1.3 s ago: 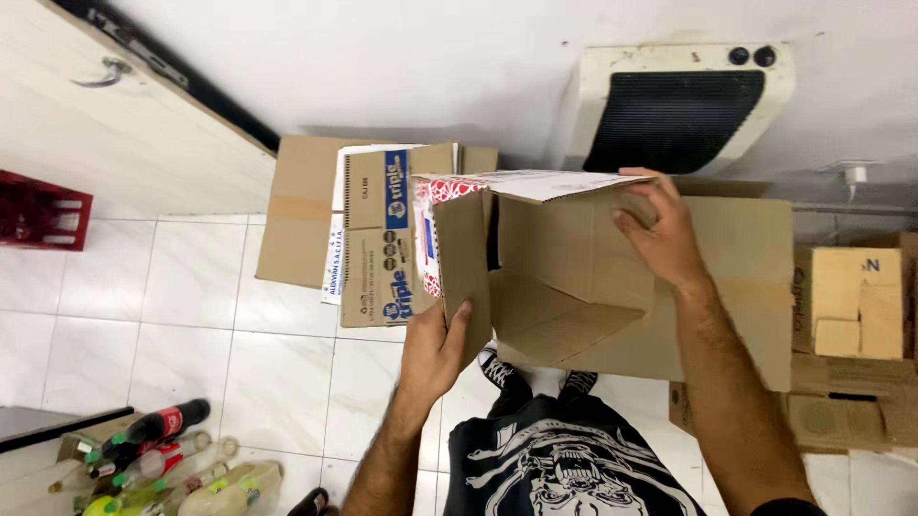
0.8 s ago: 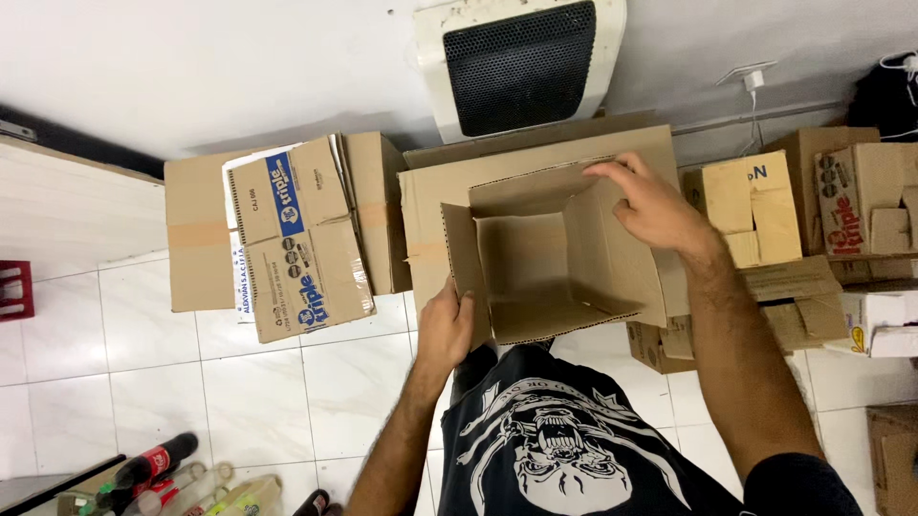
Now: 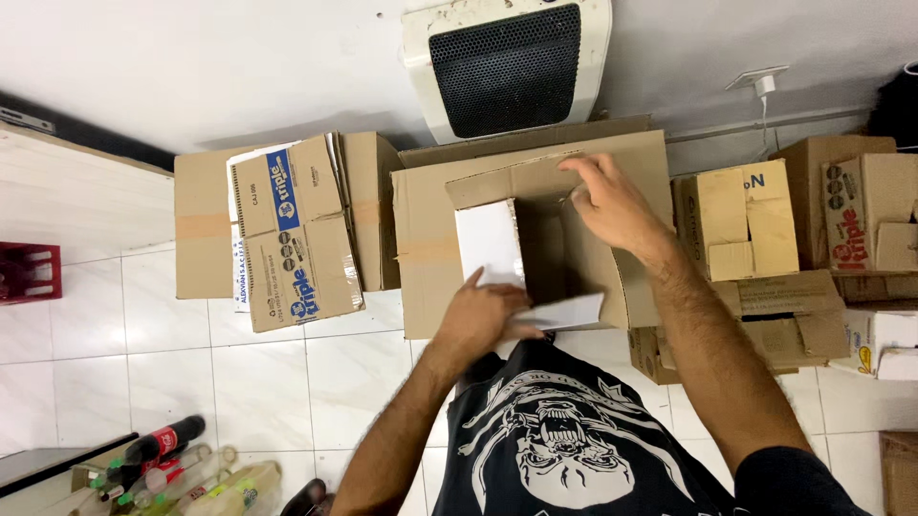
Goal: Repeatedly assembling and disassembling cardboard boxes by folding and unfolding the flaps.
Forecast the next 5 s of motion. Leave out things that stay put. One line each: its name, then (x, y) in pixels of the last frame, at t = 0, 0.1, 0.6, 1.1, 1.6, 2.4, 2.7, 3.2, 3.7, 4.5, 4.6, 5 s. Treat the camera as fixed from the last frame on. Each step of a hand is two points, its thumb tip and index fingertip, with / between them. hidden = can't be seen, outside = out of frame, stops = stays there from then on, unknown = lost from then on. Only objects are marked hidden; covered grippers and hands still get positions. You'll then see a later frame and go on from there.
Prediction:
small white cardboard box with red print: (534, 251) (531, 252) (513, 266) (508, 269) (507, 275) (511, 276) (531, 223) (539, 260) (536, 261) (530, 266) stops
left hand: (539, 336)/(531, 306) (530, 298)/(514, 245) (514, 250)/(455, 208) (502, 248)/(467, 218) (443, 254)/(436, 237) (495, 276)/(449, 254) (481, 294)/(463, 240) (492, 288)/(476, 263) (508, 299)/(483, 255) (534, 264)/(485, 226) (529, 263)/(486, 231) (517, 263)/(484, 234)
right hand: (578, 197)/(566, 164) (568, 181)/(559, 166) (544, 196)/(558, 186) (547, 214)/(555, 225) (551, 228)/(558, 233) (545, 246)/(590, 208) (608, 234)/(582, 184) (594, 260)/(601, 234) (575, 220)/(557, 179) (546, 227)/(563, 172) (553, 222)/(554, 208) (566, 237)/(560, 229)

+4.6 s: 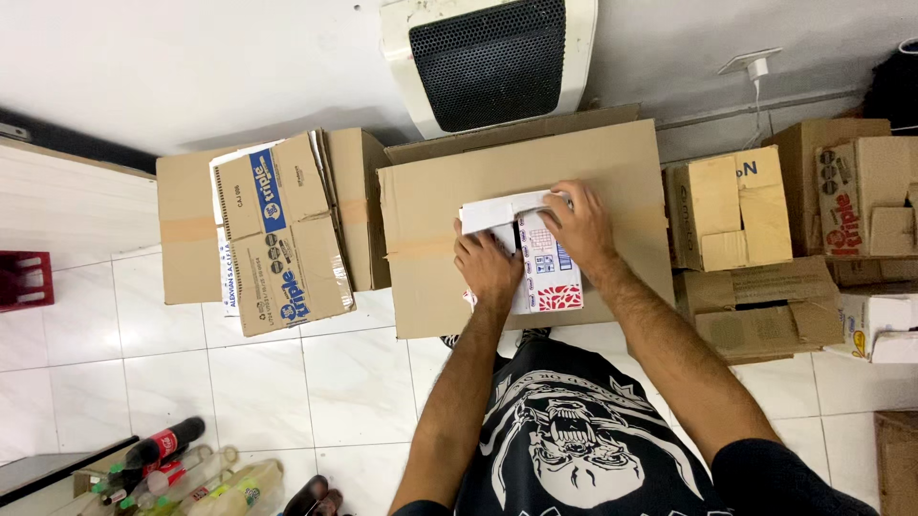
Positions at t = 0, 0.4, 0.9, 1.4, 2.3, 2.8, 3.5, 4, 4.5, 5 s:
small white cardboard box with red print: (522, 255) (519, 256) (520, 257) (519, 259) (533, 275) (641, 349) (790, 340) (771, 313) (766, 310) (781, 319)
left hand: (521, 255)/(477, 224) (509, 255)/(474, 226) (465, 262)/(452, 237) (463, 246)/(451, 229) (504, 324)/(487, 298) (584, 389)/(569, 352) (735, 392)/(704, 363) (725, 370)/(695, 340) (729, 371)/(690, 335) (738, 370)/(698, 344)
right hand: (544, 212)/(545, 198) (558, 226)/(551, 219) (561, 224)/(556, 221) (556, 233)/(551, 227) (567, 326)/(584, 289) (666, 426)/(698, 389) (854, 397)/(858, 373) (840, 367)/(844, 343) (820, 363)/(831, 337) (798, 361)/(815, 328)

